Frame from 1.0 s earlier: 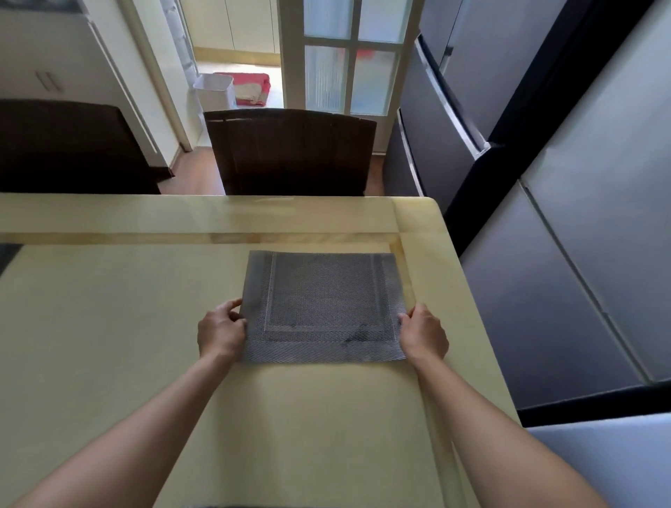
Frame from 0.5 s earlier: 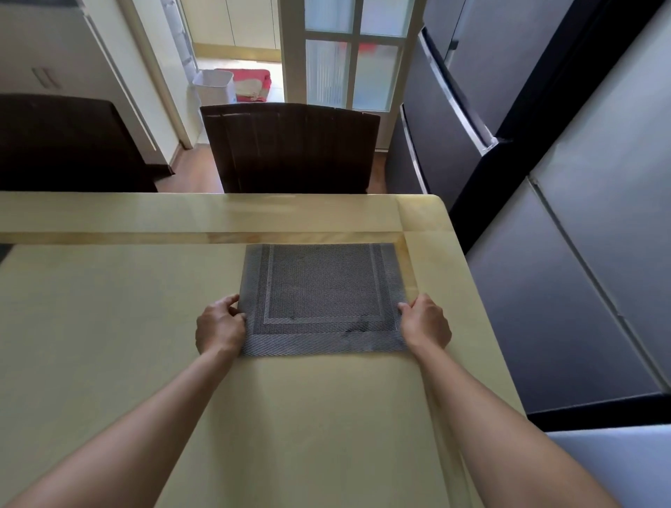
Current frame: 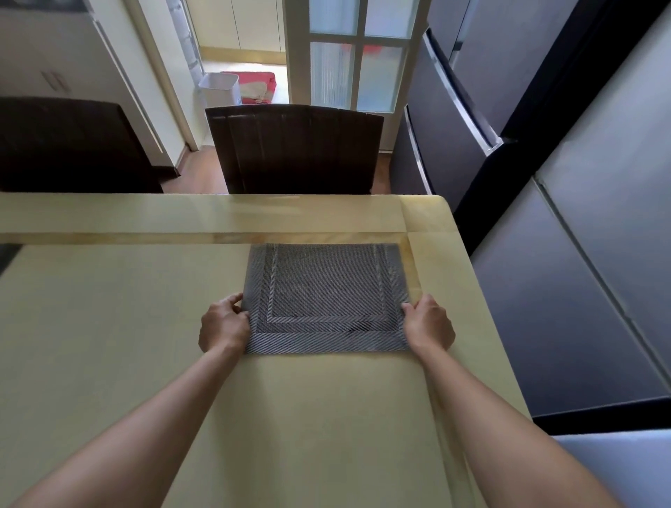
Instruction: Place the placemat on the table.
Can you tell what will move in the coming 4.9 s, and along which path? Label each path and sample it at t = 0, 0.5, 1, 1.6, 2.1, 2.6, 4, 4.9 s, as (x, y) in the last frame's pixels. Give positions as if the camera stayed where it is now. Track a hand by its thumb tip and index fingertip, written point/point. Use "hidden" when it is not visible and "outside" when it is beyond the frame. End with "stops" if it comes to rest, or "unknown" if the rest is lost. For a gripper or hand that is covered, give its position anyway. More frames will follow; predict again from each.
gray woven placemat: hidden outside outside (346, 502) (327, 491) (165, 449) (1, 453) outside
left hand: (244, 308)/(240, 290) (259, 328)/(265, 313) outside/(199, 503) outside outside outside outside outside
right hand: (409, 301)/(421, 308) (392, 326)/(395, 312) outside/(414, 501) outside outside outside outside outside

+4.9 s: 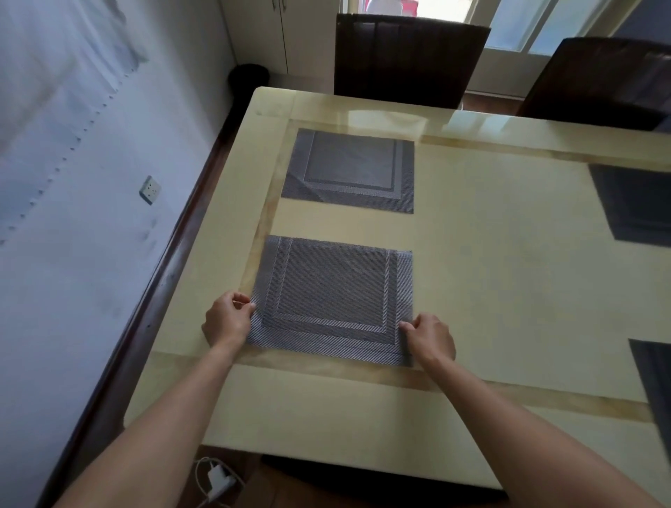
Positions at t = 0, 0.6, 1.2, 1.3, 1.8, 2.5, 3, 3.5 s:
gray woven placemat: (332, 296) (322, 293) (295, 267) stops
gray woven placemat: (656, 382) (656, 382) (656, 382) (656, 382) outside outside outside outside
left hand: (253, 303)/(247, 303) (304, 316)/(300, 297) (611, 389)/(599, 367) (654, 401)/(635, 378) (668, 420)/(646, 412) (656, 332)/(647, 329) (658, 340)/(647, 337) (659, 340)/(646, 338)
right hand: (404, 319)/(414, 328) (397, 341)/(393, 310) outside outside outside outside outside outside

